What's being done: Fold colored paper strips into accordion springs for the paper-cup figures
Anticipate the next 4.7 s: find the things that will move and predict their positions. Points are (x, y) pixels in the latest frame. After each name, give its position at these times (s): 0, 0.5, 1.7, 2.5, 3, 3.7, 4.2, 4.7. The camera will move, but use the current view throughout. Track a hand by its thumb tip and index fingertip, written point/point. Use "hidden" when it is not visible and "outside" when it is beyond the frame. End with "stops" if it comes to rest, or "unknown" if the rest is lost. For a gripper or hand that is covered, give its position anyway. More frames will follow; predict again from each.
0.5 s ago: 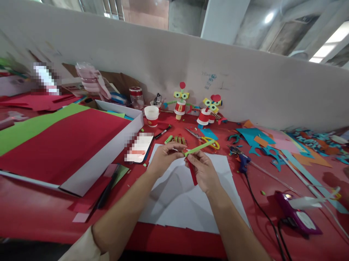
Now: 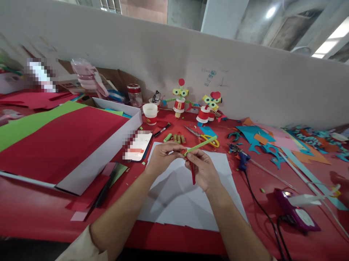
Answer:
interfolded red and green paper strips: (190, 152) (190, 150) (192, 150) (191, 150) (184, 145) (187, 150) stops
left hand: (184, 154)/(186, 149) (186, 153)/(185, 145) (189, 152)/(188, 145) (187, 152)/(186, 145) (182, 145)/(180, 144) (186, 150)/(183, 148) (187, 153)/(186, 149) (189, 155)/(186, 149)
right hand: (187, 154)/(190, 156) (189, 152)/(191, 152) (192, 151)/(191, 150) (191, 152)/(187, 148) (195, 150)/(193, 152) (190, 153)/(186, 154) (189, 152)/(189, 153) (190, 153)/(192, 153)

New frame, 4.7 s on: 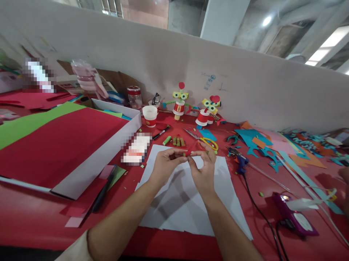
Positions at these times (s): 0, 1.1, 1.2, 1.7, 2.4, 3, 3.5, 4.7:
right hand: (190, 156)/(191, 156) (188, 157)/(185, 159) (189, 156)/(187, 158) (189, 156)/(188, 152) (187, 156)/(186, 154) (190, 154)/(189, 156) (188, 157)/(184, 155) (190, 156)/(191, 156)

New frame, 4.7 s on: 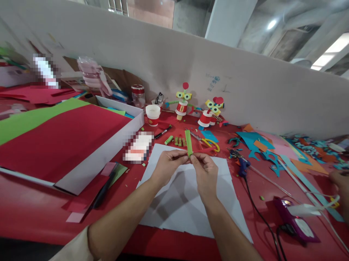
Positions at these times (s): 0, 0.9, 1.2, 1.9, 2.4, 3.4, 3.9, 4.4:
interfolded red and green paper strips: (190, 151) (188, 153) (186, 153) (186, 157) (186, 153) stops
left hand: (192, 158)/(192, 153) (190, 154)/(188, 156) (189, 154)/(187, 156) (189, 158)/(185, 157) (188, 154)/(185, 156) (187, 155)/(185, 154) (189, 156)/(188, 154) (188, 158)/(190, 157)
right hand: (193, 156)/(193, 157) (189, 158)/(189, 156) (187, 158)/(188, 157) (186, 160)/(186, 164) (186, 158)/(185, 159) (190, 159)/(186, 158) (189, 158)/(187, 160) (188, 157)/(189, 158)

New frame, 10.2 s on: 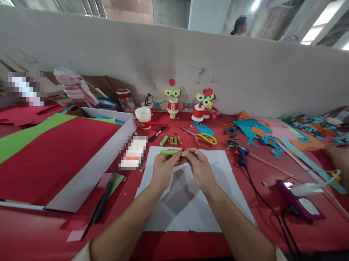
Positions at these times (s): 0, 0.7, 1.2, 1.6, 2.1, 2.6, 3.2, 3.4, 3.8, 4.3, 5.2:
left hand: (184, 152)/(184, 154) (183, 152)/(183, 153) (182, 152)/(182, 154) (182, 152)/(180, 152) (182, 152)/(181, 152) (180, 152)/(179, 151) (180, 151)/(178, 150) (180, 151)/(178, 149) (180, 151)/(178, 148) (181, 153)/(177, 150) (176, 149)/(172, 143)

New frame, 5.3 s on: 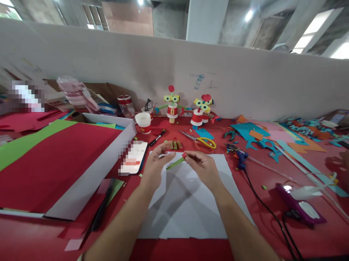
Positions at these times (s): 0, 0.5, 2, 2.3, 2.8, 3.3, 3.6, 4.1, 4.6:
left hand: (178, 155)/(174, 146) (184, 163)/(185, 159) (183, 157)/(180, 152) (184, 157)/(181, 155) (183, 158)/(181, 159) (184, 159)/(182, 159) (185, 161)/(183, 160) (185, 163)/(185, 160) (185, 158)/(183, 157)

